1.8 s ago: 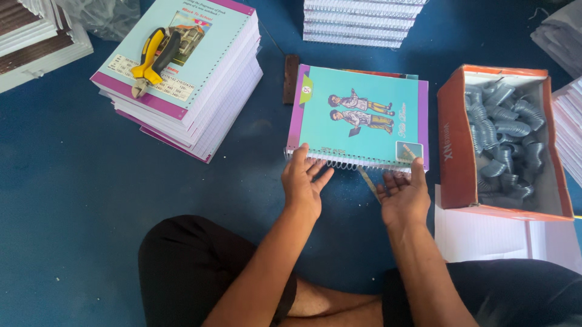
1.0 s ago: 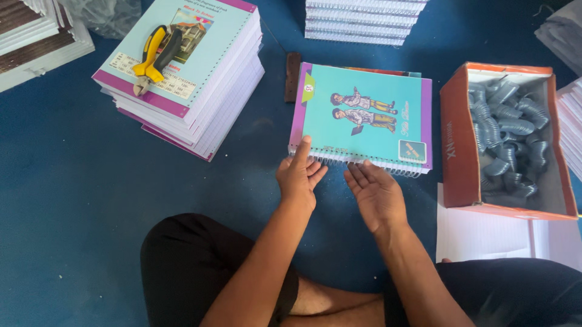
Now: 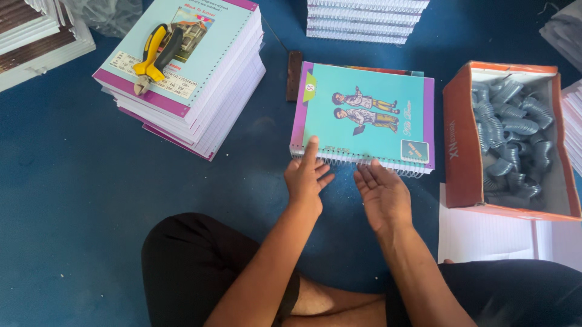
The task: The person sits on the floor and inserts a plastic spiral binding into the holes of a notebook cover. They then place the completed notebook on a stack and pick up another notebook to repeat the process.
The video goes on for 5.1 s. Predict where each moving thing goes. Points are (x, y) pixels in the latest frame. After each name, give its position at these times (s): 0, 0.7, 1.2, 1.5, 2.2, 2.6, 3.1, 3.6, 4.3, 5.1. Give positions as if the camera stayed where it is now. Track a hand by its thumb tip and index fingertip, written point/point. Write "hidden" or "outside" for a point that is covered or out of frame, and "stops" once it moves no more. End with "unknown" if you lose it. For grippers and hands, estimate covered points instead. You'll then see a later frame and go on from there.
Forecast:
left hand: (314, 144)/(316, 158) (333, 151)/(333, 152) (327, 146)/(325, 155) (310, 145)/(316, 148) (306, 139)/(311, 152) (302, 141)/(311, 149) (332, 149)/(331, 158) (339, 155)/(340, 154) (327, 147)/(328, 149) (321, 153)/(326, 147)
right hand: (378, 160)/(373, 159) (401, 160)/(389, 163) (406, 163)/(396, 163) (404, 157)/(390, 163) (373, 159)/(370, 156) (380, 162)/(373, 158) (393, 158)/(381, 157) (431, 165)/(404, 161) (436, 162)/(409, 160) (416, 155)/(400, 165)

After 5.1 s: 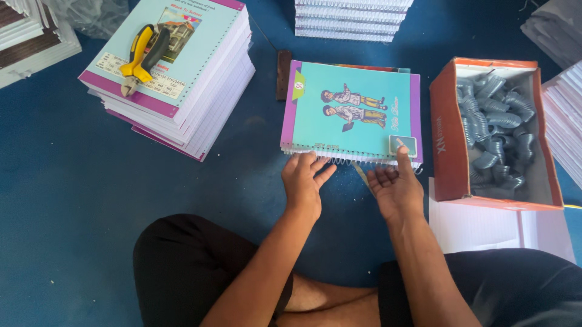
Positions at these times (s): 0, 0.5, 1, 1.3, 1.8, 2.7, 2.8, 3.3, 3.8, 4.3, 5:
teal and purple spiral-bound notebook: (353, 112) (351, 108) (356, 111) (370, 140) (359, 159) (345, 160) (345, 160) (344, 160) (342, 161) (344, 159) (344, 155)
left hand: (311, 150)/(317, 145) (292, 143)/(267, 129) (292, 136)/(283, 114) (285, 141)/(273, 125) (287, 145)/(275, 127) (290, 156)/(281, 135) (289, 158)/(277, 133) (285, 149)/(268, 119) (280, 147)/(268, 123) (280, 148)/(262, 122) (283, 147)/(270, 121)
right hand: (404, 150)/(389, 161) (409, 171)/(432, 142) (420, 154)/(442, 139) (448, 150)/(475, 139) (434, 156)/(454, 139) (389, 166)/(405, 144) (389, 162)/(405, 142) (402, 161)/(425, 129) (410, 160)/(427, 146) (419, 155)/(425, 146) (400, 157)/(417, 132)

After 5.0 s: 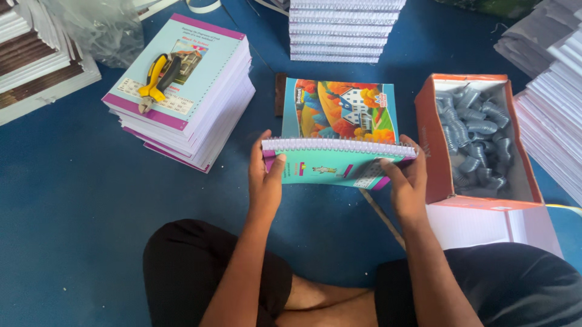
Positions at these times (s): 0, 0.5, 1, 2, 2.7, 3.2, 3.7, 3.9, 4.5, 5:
left hand: (283, 156)/(271, 134) (327, 156)/(334, 138) (405, 154)/(411, 141) (401, 152)/(402, 146) (403, 154)/(409, 142) (405, 156)/(405, 142) (358, 145)/(369, 125) (302, 151)/(300, 129) (292, 156)/(284, 145) (279, 157)/(264, 139)
right hand: (386, 163)/(401, 141) (394, 166)/(396, 142) (416, 156)/(415, 143) (413, 155)/(408, 155) (422, 149)/(412, 146) (420, 147)/(417, 149) (387, 167)/(389, 141) (387, 164)/(392, 140) (386, 159)/(394, 147) (379, 169)/(384, 154)

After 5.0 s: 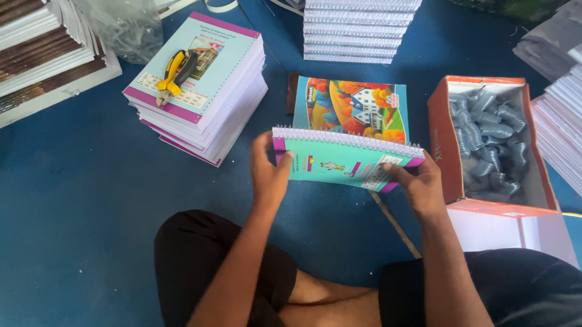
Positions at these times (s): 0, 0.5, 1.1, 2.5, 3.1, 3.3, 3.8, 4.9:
teal and purple spiral-bound notebook: (346, 161) (324, 163) (298, 173) (350, 160) (356, 155) (353, 147) (323, 173) (341, 164)
left hand: (288, 153)/(274, 135) (321, 132)/(296, 152) (271, 140)/(274, 150) (296, 157)/(301, 136) (311, 160)/(306, 144) (317, 152)/(312, 137) (332, 158)/(339, 147) (290, 161)/(285, 149)
right hand: (387, 168)/(393, 153) (360, 181)/(368, 174) (329, 213)/(334, 196) (370, 165)/(385, 143) (376, 161)/(389, 139) (380, 165)/(383, 140) (392, 176)/(406, 135) (388, 160)/(401, 143)

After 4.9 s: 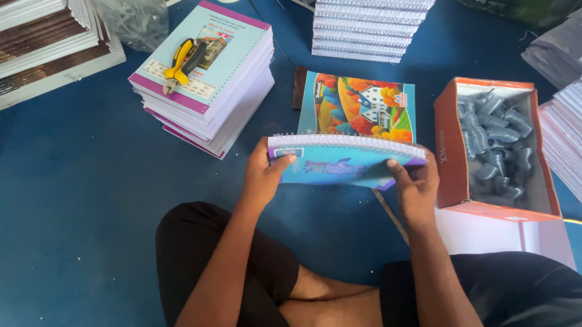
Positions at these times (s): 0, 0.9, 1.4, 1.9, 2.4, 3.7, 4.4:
left hand: (293, 158)/(287, 146) (293, 158)/(289, 144) (300, 151)/(296, 126) (412, 160)/(413, 141) (412, 154)/(411, 141) (407, 158)/(413, 155) (406, 159)/(411, 155)
right hand: (392, 161)/(406, 144) (384, 166)/(390, 149) (385, 166)/(393, 146) (391, 166)/(394, 145) (422, 157)/(413, 151) (425, 152)/(416, 149) (425, 151)/(414, 147)

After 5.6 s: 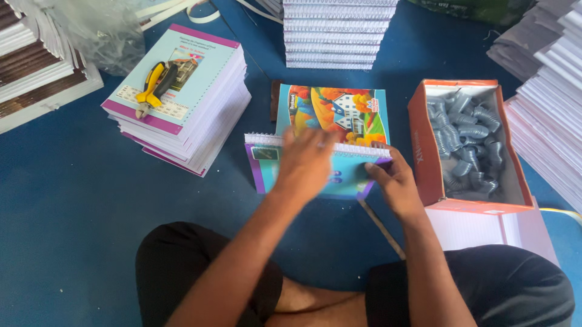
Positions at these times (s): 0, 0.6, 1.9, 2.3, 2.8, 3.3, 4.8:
teal and purple spiral-bound notebook: (318, 170) (324, 166) (325, 170) (327, 170) (331, 165) (357, 83) outside
left hand: (327, 152)/(339, 131) (270, 160)/(263, 144) (277, 173)/(273, 162) (276, 179)/(271, 164) (275, 180)/(270, 169) (286, 85)/(288, 79) outside
right hand: (368, 167)/(370, 148) (370, 164)/(378, 152) (365, 176)/(370, 161) (367, 186)/(369, 173) (379, 188)/(377, 183) (423, 110)/(412, 116) outside

